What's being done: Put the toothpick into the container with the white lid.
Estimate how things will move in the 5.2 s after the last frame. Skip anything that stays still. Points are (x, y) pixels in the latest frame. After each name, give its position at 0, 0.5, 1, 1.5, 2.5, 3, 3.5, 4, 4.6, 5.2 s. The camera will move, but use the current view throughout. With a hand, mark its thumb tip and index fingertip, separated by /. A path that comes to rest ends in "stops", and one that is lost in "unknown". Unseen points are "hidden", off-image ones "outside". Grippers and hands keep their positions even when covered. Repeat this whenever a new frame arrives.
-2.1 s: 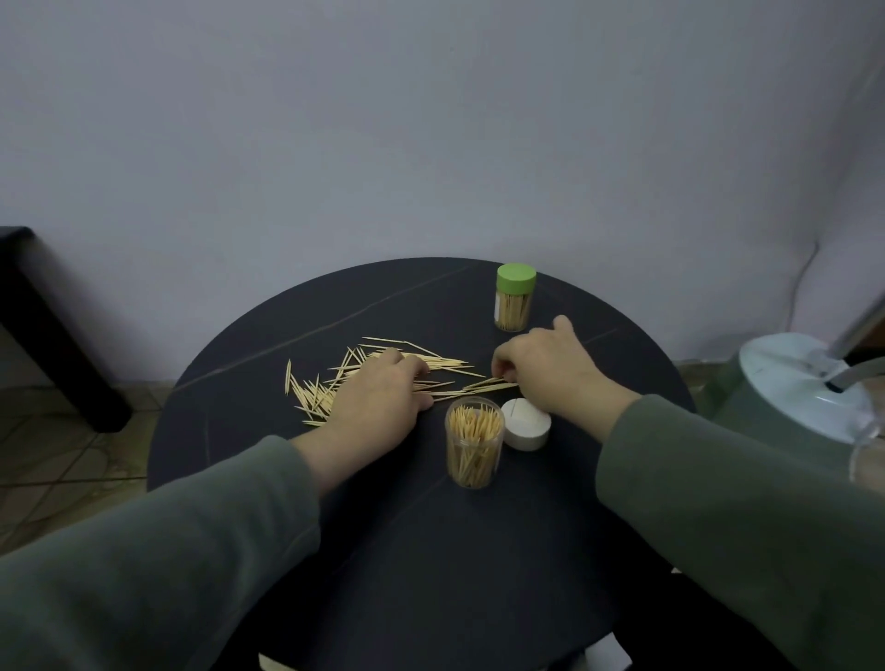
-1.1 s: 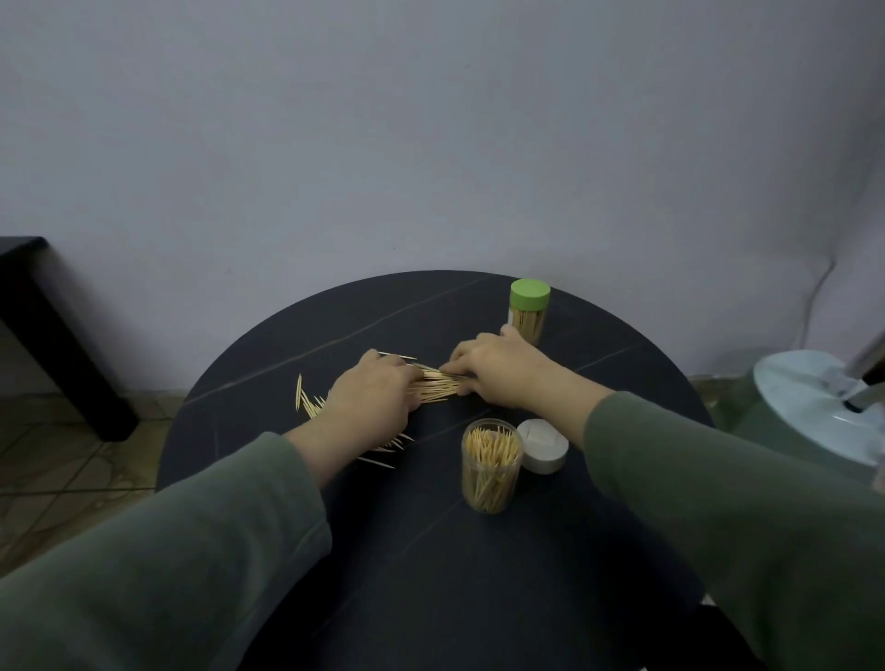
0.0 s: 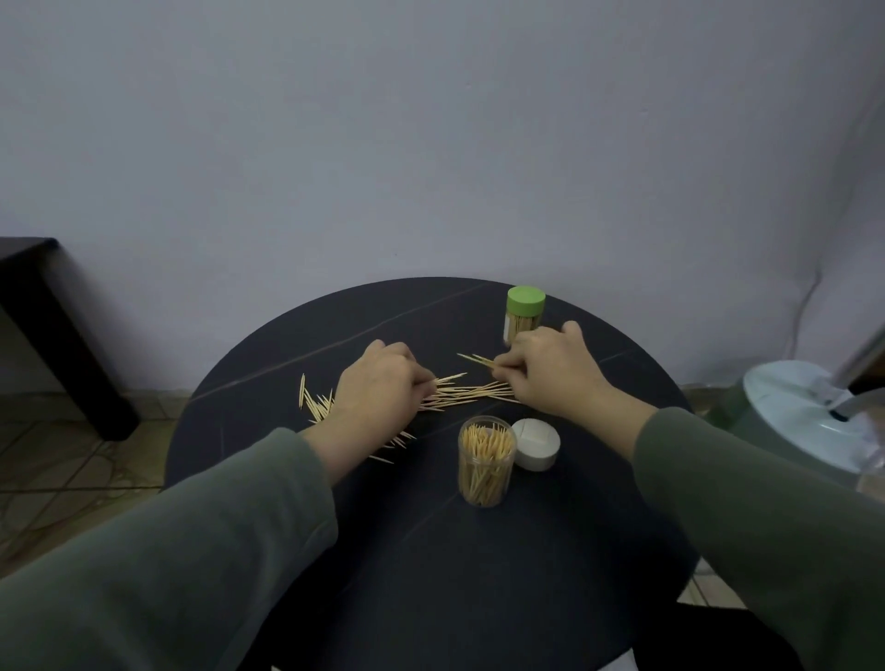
clear open toothpick container: (485, 463) (485, 463) (485, 463) (485, 463) (476, 450) (477, 442) (463, 450) stops
pile of loose toothpicks: (437, 397) (437, 397) (437, 397) (437, 397) (437, 397) (437, 397) (437, 397) (437, 397) (405, 402) (418, 400)
small bunch of toothpicks: (437, 380) (461, 334) (469, 380) (467, 398) hidden hidden hidden hidden hidden hidden
small bunch of toothpicks: (487, 362) (494, 331) (513, 371) (487, 401) hidden hidden hidden hidden hidden hidden
left hand: (436, 375)/(438, 369) (465, 332)/(476, 330) (473, 385)/(488, 384) (471, 408)/(484, 397) (470, 413)/(478, 407) (476, 436)/(489, 391) (463, 421)/(478, 382) (445, 397)/(461, 379) (372, 444)/(389, 416) (396, 421)/(407, 403)
right hand: (492, 361)/(488, 353) (486, 340)/(474, 336) (502, 374)/(486, 372) (479, 417)/(467, 402) (465, 453)/(462, 405) (470, 441)/(465, 397) (454, 462)/(456, 415) (470, 430)/(446, 382) (501, 405)/(508, 382) (481, 387)/(491, 365)

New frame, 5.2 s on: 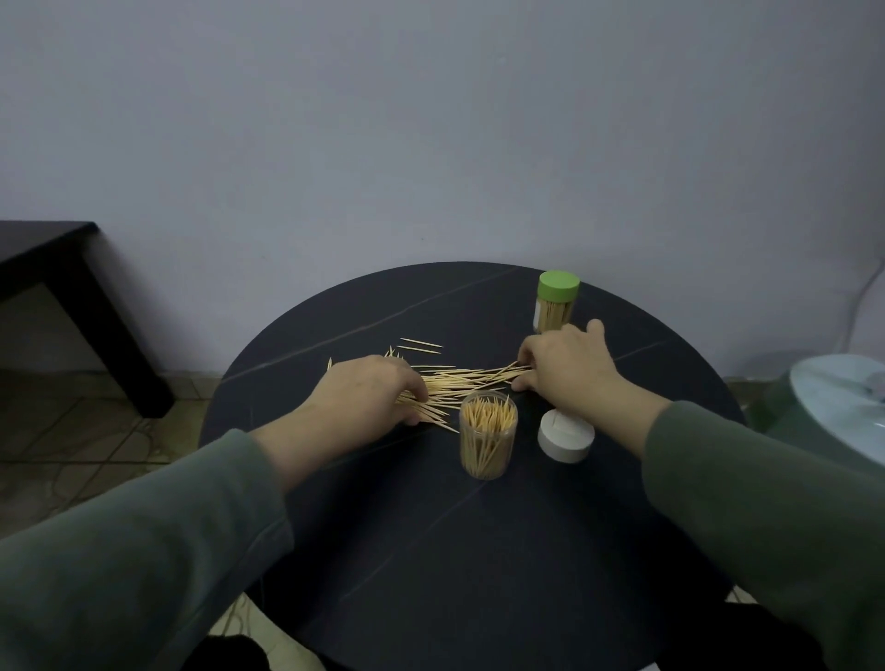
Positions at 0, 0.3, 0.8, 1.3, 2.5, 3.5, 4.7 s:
small bunch of toothpicks: hidden hidden hidden hidden (442, 390) (464, 311) hidden
small bunch of toothpicks: hidden hidden hidden hidden (496, 386) (504, 312) hidden
left hand: (424, 407)/(434, 389) (423, 405)/(438, 384) (427, 401)/(439, 377) (436, 391)/(436, 385) (441, 380)/(439, 376) (468, 319)/(478, 318) (501, 406)/(505, 337)
right hand: (510, 375)/(521, 353) (512, 373)/(517, 364) (483, 381)/(472, 352) (482, 386)/(466, 370) (499, 376)/(489, 368) (502, 315)/(492, 303) (501, 411)/(492, 374)

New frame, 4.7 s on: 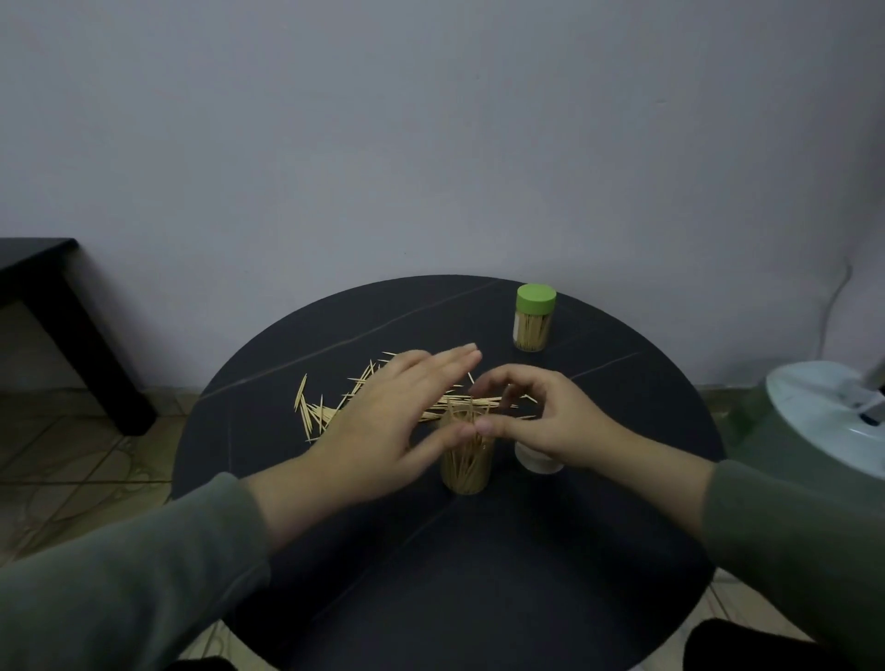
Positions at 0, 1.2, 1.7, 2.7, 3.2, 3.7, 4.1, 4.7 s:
pile of loose toothpicks: (373, 394) (373, 394) (373, 394) (373, 394) (373, 394) (431, 400) (443, 399) (367, 396)
left hand: (473, 420)/(477, 351) (467, 398)/(466, 390) (465, 447)/(478, 418) (467, 441)/(484, 398) (480, 449)/(494, 408) (440, 413)/(443, 371) (445, 397)/(441, 364) (466, 390)/(465, 381)
right hand: (474, 425)/(466, 388) (467, 466)/(452, 409) (465, 463)/(452, 423) (473, 463)/(460, 420) (472, 460)/(461, 421) (510, 409)/(500, 373) (503, 409)/(512, 365) (505, 391)/(502, 387)

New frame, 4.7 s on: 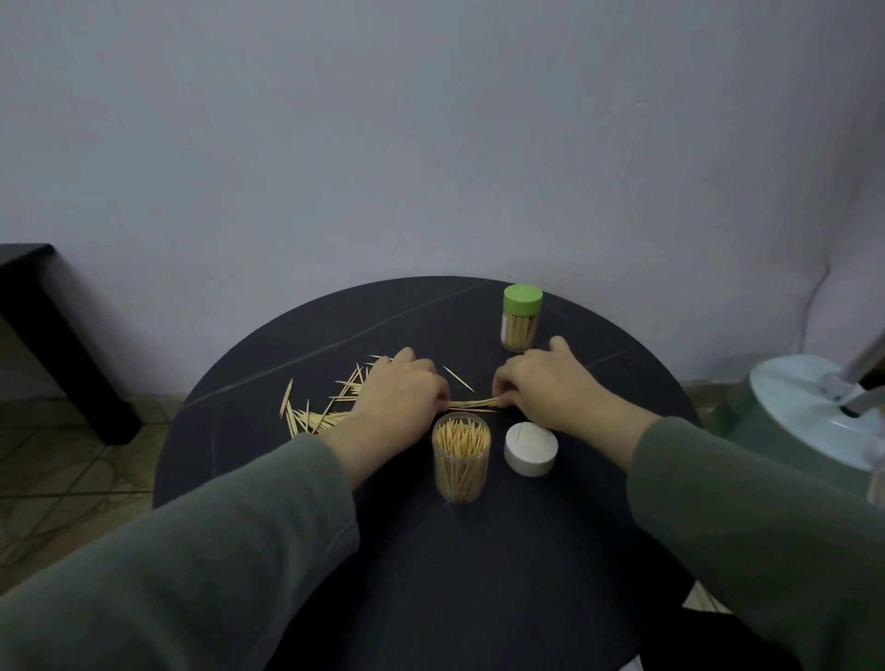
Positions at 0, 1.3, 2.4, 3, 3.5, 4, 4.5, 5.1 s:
pile of loose toothpicks: (353, 401) (345, 409) (345, 409) (345, 409) (345, 409) (345, 409) (370, 410) (372, 411)
small bunch of toothpicks: (451, 404) (450, 346) (449, 412) hidden hidden hidden hidden hidden
small bunch of toothpicks: (487, 403) (486, 357) (473, 420) hidden hidden hidden hidden hidden
left hand: (454, 392)/(453, 383) (444, 353)/(451, 347) (463, 421)/(466, 374) (472, 462)/(488, 400) (456, 465)/(470, 409) (465, 491)/(485, 435) (336, 384)/(283, 367) (354, 396)/(336, 390)
right hand: (494, 392)/(491, 389) (485, 368)/(480, 366) (464, 448)/(455, 394) (461, 468)/(456, 428) (458, 472)/(449, 425) (457, 477)/(453, 434) (452, 395)/(441, 365) (407, 405)/(420, 375)

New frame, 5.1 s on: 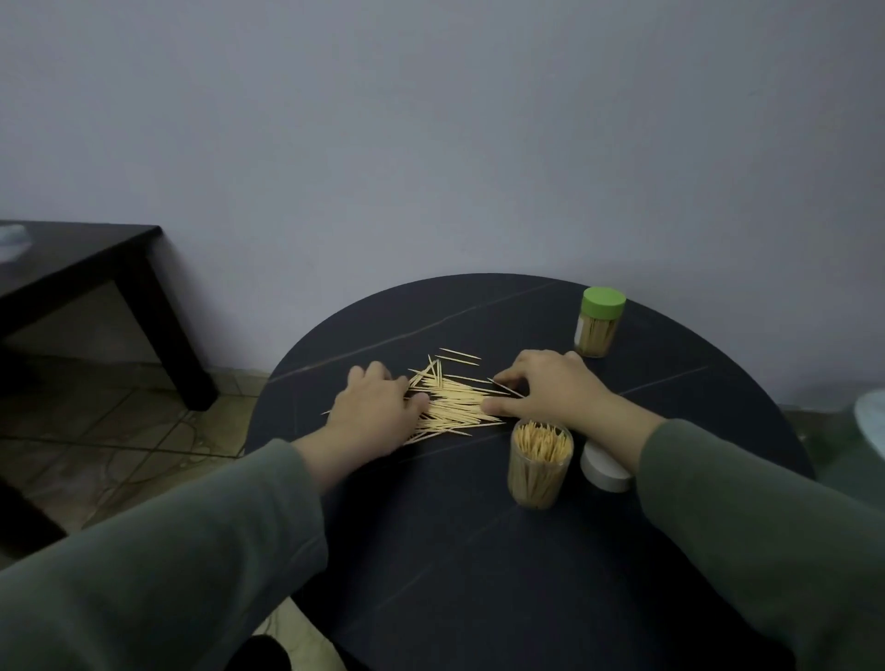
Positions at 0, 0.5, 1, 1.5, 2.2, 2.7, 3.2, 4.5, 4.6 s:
pile of loose toothpicks: (448, 404) (452, 406) (450, 409) (473, 405) (480, 410) (498, 402) (521, 394) (533, 411) (533, 411)
small bunch of toothpicks: hidden hidden hidden hidden hidden hidden (503, 395) (527, 349) (528, 355)
small bunch of toothpicks: hidden hidden hidden hidden hidden hidden (542, 382) (558, 353) (558, 358)
left hand: (427, 388)/(407, 380) (409, 371)/(389, 361) (371, 412)/(359, 397) (479, 422)/(451, 397) (461, 401)/(461, 391) (476, 399)/(480, 378) (503, 397)/(504, 383) (529, 361)/(538, 357) (531, 368)/(542, 363)
right hand: (478, 401)/(490, 372) (472, 363)/(470, 342) (440, 351)/(443, 342) (482, 370)/(473, 369) (495, 384)/(487, 377) (518, 381)/(510, 372) (543, 381)/(533, 372) stops

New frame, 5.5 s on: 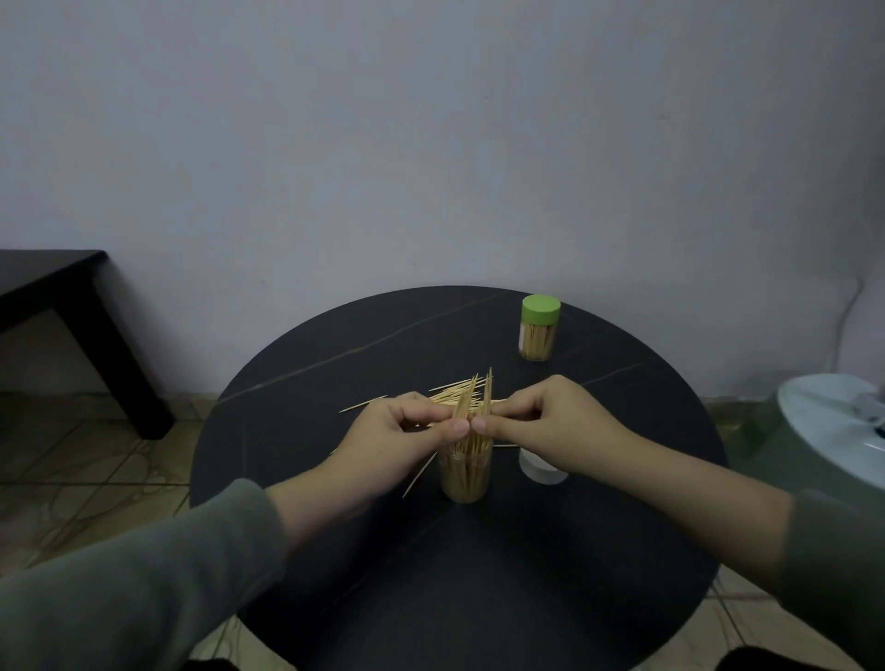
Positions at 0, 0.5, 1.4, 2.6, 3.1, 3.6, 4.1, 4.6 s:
small bunch of toothpicks: (485, 408) (475, 423) hidden hidden hidden hidden hidden hidden
left hand: (466, 427)/(472, 420) (457, 421)/(465, 388) (476, 425)/(489, 402) (467, 463)/(487, 401) (480, 477)/(500, 427) (423, 471)/(398, 408) (417, 454)/(397, 429) (427, 437)/(409, 382)
right hand: (470, 421)/(463, 417) (463, 425)/(460, 406) (459, 464)/(454, 437) (462, 460)/(457, 424) (467, 468)/(458, 433) (507, 425)/(498, 401) (496, 430)/(496, 384) (472, 415)/(455, 373)

